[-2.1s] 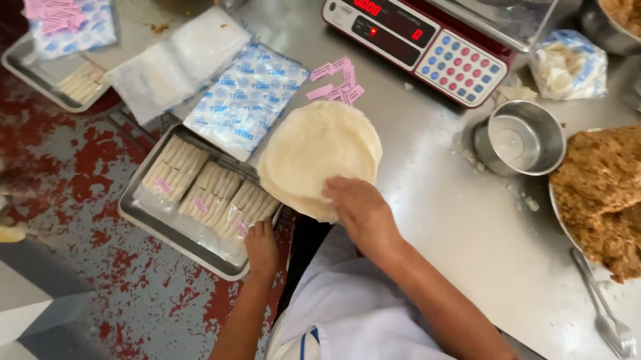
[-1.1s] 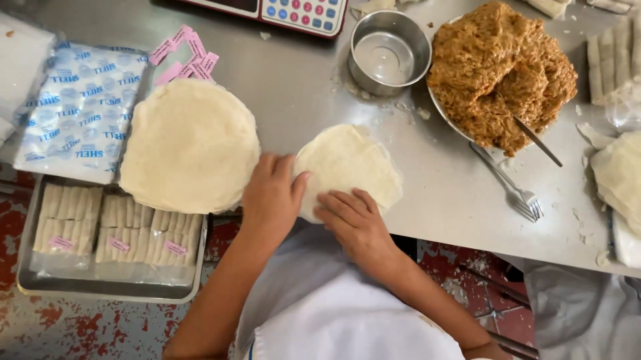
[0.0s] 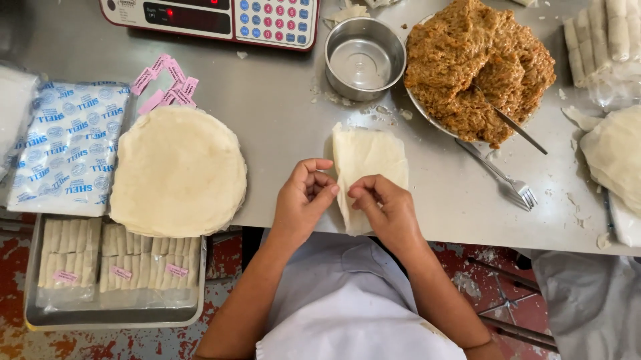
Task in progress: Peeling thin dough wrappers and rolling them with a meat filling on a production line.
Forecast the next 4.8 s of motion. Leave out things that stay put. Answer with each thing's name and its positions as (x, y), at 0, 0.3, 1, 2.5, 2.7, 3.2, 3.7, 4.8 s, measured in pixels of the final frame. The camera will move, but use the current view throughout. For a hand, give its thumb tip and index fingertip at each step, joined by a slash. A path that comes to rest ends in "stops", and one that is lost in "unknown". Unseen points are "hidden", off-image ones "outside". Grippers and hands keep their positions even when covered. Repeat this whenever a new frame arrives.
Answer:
thin round dough wrapper: (371, 172) (370, 172) (376, 174) (375, 189) (373, 187) (373, 188) (367, 183) (366, 176)
thin round dough wrapper: hidden hidden hidden hidden hidden (343, 177) (320, 188) (276, 162)
left hand: (335, 188)/(329, 165) (341, 187)/(334, 172) (349, 184)/(337, 182) (351, 187)/(350, 194) (341, 176)/(341, 186) (334, 178)/(328, 176) (308, 169)/(308, 166) (313, 189)/(320, 179)
right hand: (353, 190)/(351, 191) (350, 198)/(348, 191) (349, 198)/(348, 198) (361, 189)/(356, 191) (367, 189)/(365, 188) (374, 186)/(373, 191) (399, 179)/(402, 170) (333, 201)/(326, 201)

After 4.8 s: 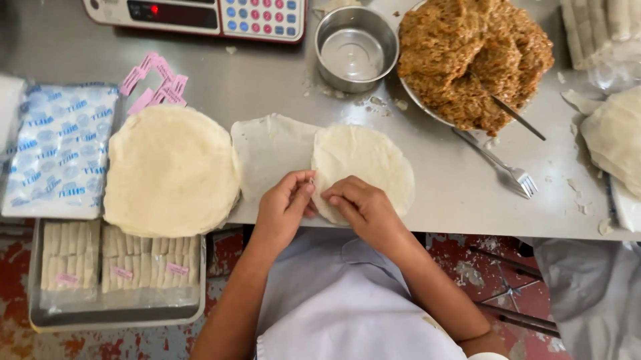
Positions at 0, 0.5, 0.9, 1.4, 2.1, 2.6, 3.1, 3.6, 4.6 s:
thin round dough wrapper: (363, 172) (364, 173) (361, 173) (348, 174) (268, 195) (201, 198) (233, 241) (358, 175) (373, 171)
thin round dough wrapper: hidden hidden hidden hidden (244, 132) (246, 153) (264, 138) stops
left hand: (309, 186)/(316, 175) (324, 188)/(332, 182) (332, 198)/(327, 190) (325, 192)/(327, 154) (259, 203)/(240, 147) (193, 243)/(151, 190) (242, 275)/(236, 211) (307, 197)/(288, 144) (343, 196)/(334, 158)
right hand: (329, 198)/(322, 198) (335, 197)/(335, 194) (364, 183)/(356, 187) (372, 173)/(362, 179) (249, 158)/(253, 132) (250, 112)/(258, 114) (287, 135)/(281, 103) (380, 167)/(396, 137) (354, 195)/(355, 195)

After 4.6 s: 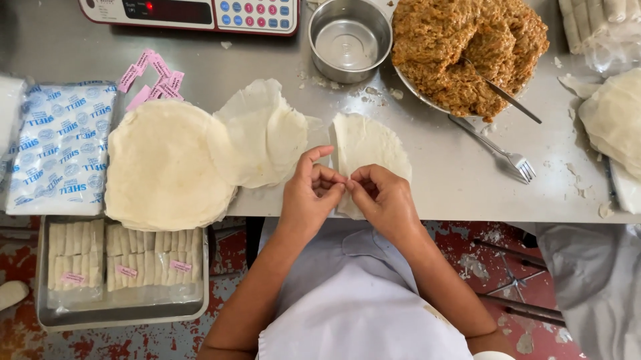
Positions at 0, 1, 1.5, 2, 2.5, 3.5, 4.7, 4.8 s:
thin round dough wrapper: (369, 160) (367, 161) (370, 161) (372, 161) (346, 161) (340, 169) stops
left hand: (339, 187)/(329, 149) (336, 189)/(333, 175) (346, 188)/(341, 183) (335, 188)/(339, 190) (306, 197)/(310, 194) (315, 221)/(321, 223) stops
right hand: (350, 185)/(351, 186) (353, 177)/(350, 184) (351, 180)/(349, 189) (347, 183)/(345, 191) (393, 189)/(391, 190) (334, 220)/(334, 220) (338, 206)/(338, 209) (326, 213)/(327, 213)

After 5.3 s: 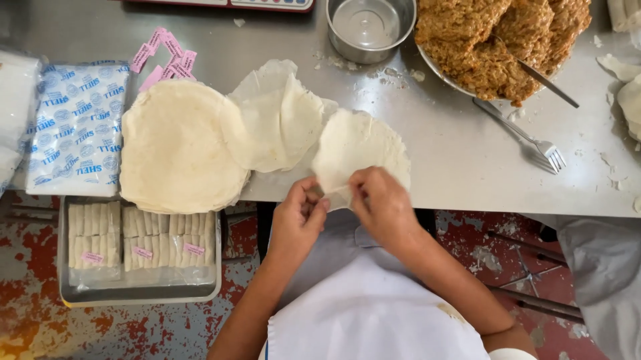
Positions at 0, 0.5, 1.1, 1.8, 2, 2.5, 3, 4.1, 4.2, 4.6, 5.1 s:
thin round dough wrapper: (361, 158) (359, 166) (363, 184) (399, 159) (419, 139) (398, 181) (377, 155) (368, 154) stops
thin round dough wrapper: hidden hidden hidden (343, 170) (315, 147) (279, 108) (256, 112) stops
left hand: (324, 202)/(318, 187) (319, 204)/(332, 195) (336, 172)/(348, 164) (323, 145)/(324, 143) (276, 122)/(276, 116) (314, 143)/(319, 120) (347, 150)/(349, 146) (375, 188)/(371, 164) (377, 195)/(373, 166) (378, 208)/(375, 176) (370, 183)/(374, 190)
right hand: (357, 188)/(357, 186) (364, 158)/(362, 151) (366, 173)/(375, 150) (416, 126)/(425, 132) (461, 106)/(468, 112) (407, 124)/(404, 120) (350, 49)/(364, 40) (396, 152)/(410, 111) (372, 158)/(373, 108) (339, 149)/(323, 113) (557, 93)/(561, 91)

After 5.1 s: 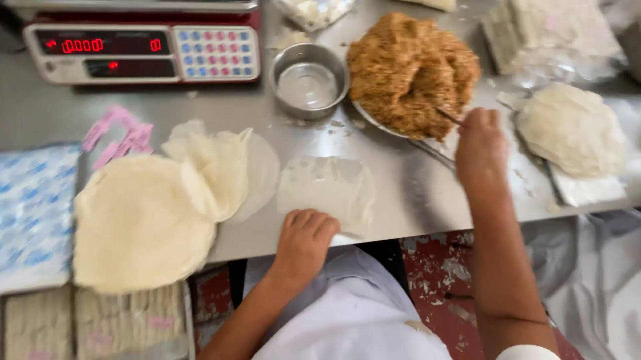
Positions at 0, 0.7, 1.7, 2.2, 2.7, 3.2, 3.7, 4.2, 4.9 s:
thin round dough wrapper: (327, 194) (327, 194) (327, 194) (327, 194) (325, 193) (322, 184) (326, 184) (325, 184) (308, 185)
metal fork: (459, 121) hidden (373, 212) (363, 214) (437, 102) (440, 116) stops
left hand: (330, 225)/(334, 230) (317, 240)/(321, 214) (330, 240)/(330, 190) (331, 238)/(326, 188) (323, 217)/(320, 218) (325, 210)/(328, 188) (316, 200)/(322, 195) (326, 199)/(334, 195) (278, 213)/(282, 205)
right hand: (467, 128)/(469, 127) (480, 93)/(460, 63) (409, 206)/(394, 209) (405, 214)/(383, 216) (437, 125)/(434, 107) (330, 213)/(330, 194) (358, 196)/(355, 194) (356, 194)/(366, 191) (332, 205)/(322, 203)

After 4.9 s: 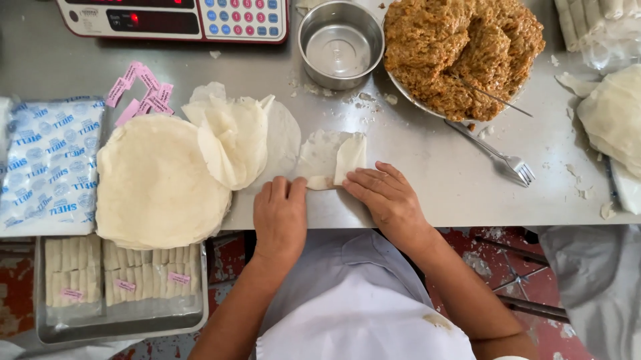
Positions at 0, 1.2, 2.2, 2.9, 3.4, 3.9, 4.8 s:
thin round dough wrapper: (330, 163) (343, 159) (342, 161) (345, 160) (346, 152) (347, 143) (356, 132)
left hand: (296, 190)/(302, 183) (350, 190)/(352, 177) (334, 183)/(331, 184) (337, 169)/(341, 165) (333, 149)/(335, 150) (327, 151)/(338, 118) (346, 130)/(360, 110)
right hand: (354, 188)/(344, 184) (334, 110)/(331, 87) (352, 186)/(356, 172) (351, 173)/(353, 162) (355, 151)/(354, 147) (353, 150)/(355, 124) (358, 134)/(362, 132)

